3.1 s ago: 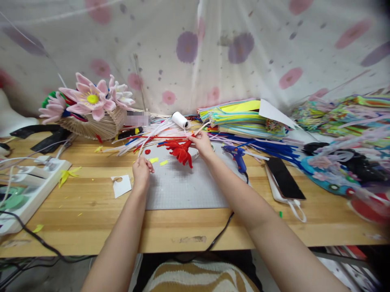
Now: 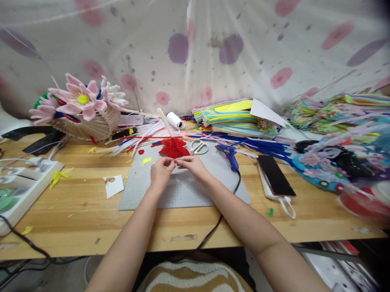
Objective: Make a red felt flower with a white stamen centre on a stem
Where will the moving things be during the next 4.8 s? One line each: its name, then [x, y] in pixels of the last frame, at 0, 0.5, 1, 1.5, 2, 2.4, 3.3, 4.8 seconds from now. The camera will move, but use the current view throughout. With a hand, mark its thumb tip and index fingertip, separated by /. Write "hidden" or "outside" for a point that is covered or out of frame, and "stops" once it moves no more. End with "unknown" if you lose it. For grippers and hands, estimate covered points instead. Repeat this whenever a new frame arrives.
red flower on a pale stem: [174, 148] [174, 148] [174, 148] [174, 148] [174, 148] [174, 148] [172, 149] [161, 138]
left hand: [174, 161]/[175, 162] [175, 158]/[173, 159] [177, 159]/[174, 162] [181, 162]/[177, 164] [181, 162]/[176, 165] [182, 163]/[179, 166] [164, 164]/[162, 167] [161, 164]/[161, 159]
right hand: [176, 162]/[175, 161] [176, 161]/[174, 161] [176, 162]/[176, 162] [175, 164]/[177, 164] [175, 164]/[177, 164] [177, 165]/[180, 162] [177, 145]/[182, 146] [167, 124]/[172, 122]

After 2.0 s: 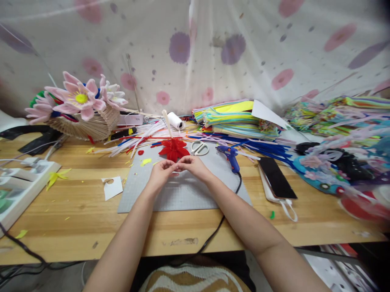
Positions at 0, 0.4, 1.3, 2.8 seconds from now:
red flower on a pale stem: [174, 149] [174, 149] [172, 150] [161, 139]
left hand: [181, 164]/[176, 166] [183, 164]/[180, 167] [164, 165]/[162, 169] [161, 165]/[161, 160]
right hand: [175, 165]/[177, 166] [178, 167]/[180, 164] [178, 146]/[182, 147] [168, 125]/[172, 122]

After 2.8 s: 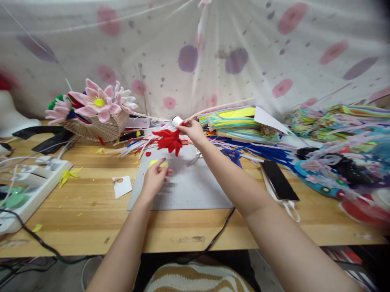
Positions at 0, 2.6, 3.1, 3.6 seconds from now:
red flower on a pale stem: [170, 140] [158, 154] [160, 152] [161, 151]
left hand: [169, 166]/[169, 161] [158, 142]/[165, 145] unknown
right hand: [177, 128]/[181, 125] [192, 151]/[199, 149] [176, 157]/[178, 163] [206, 139]/[207, 147]

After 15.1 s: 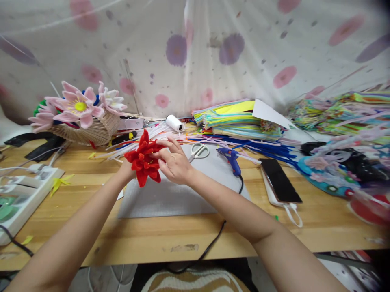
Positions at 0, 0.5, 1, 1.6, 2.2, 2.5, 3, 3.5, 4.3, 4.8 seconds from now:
red flower on a pale stem: hidden hidden hidden [149, 145] [126, 150] [126, 148] [137, 148] [142, 151] [125, 148] [155, 151]
red pipe cleaner: hidden hidden [171, 140] [171, 140] [155, 142] [152, 141] [157, 127] [185, 122] [163, 123] [183, 145]
right hand: [159, 161]/[150, 159] [157, 166]/[149, 164] [182, 153]/[179, 148] [187, 162]/[187, 163] [176, 144]/[174, 144] [170, 139]/[168, 138] [178, 128]/[177, 126] [196, 146]/[195, 151] [188, 135]/[188, 139] [179, 156]/[179, 163]

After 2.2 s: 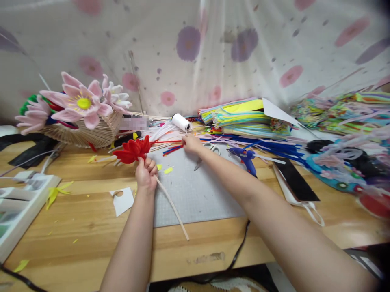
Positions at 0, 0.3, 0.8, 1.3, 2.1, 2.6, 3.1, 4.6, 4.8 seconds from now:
red flower on a pale stem: [134, 152] [135, 150] [147, 150] [153, 153] [134, 150] [168, 152] [170, 155] [175, 153] [169, 152]
red pipe cleaner: [165, 142] [161, 142] [170, 127] [203, 120] [180, 121] [209, 146] [209, 147] [222, 131] [220, 134]
left hand: [140, 156]/[146, 156] [142, 155]/[146, 157] [148, 155]/[159, 155] [155, 157]/[164, 157] [142, 156]/[148, 154] [169, 160]/[176, 163] [174, 162]/[179, 161] [181, 162]/[183, 160] [176, 159]/[174, 161]
right hand: [184, 144]/[181, 144] [177, 139]/[175, 138] [190, 127]/[188, 125] [209, 145]/[206, 151] [202, 134]/[201, 139] [196, 157]/[193, 165] [185, 160]/[185, 159] [188, 150]/[192, 151] [194, 150]/[198, 153]

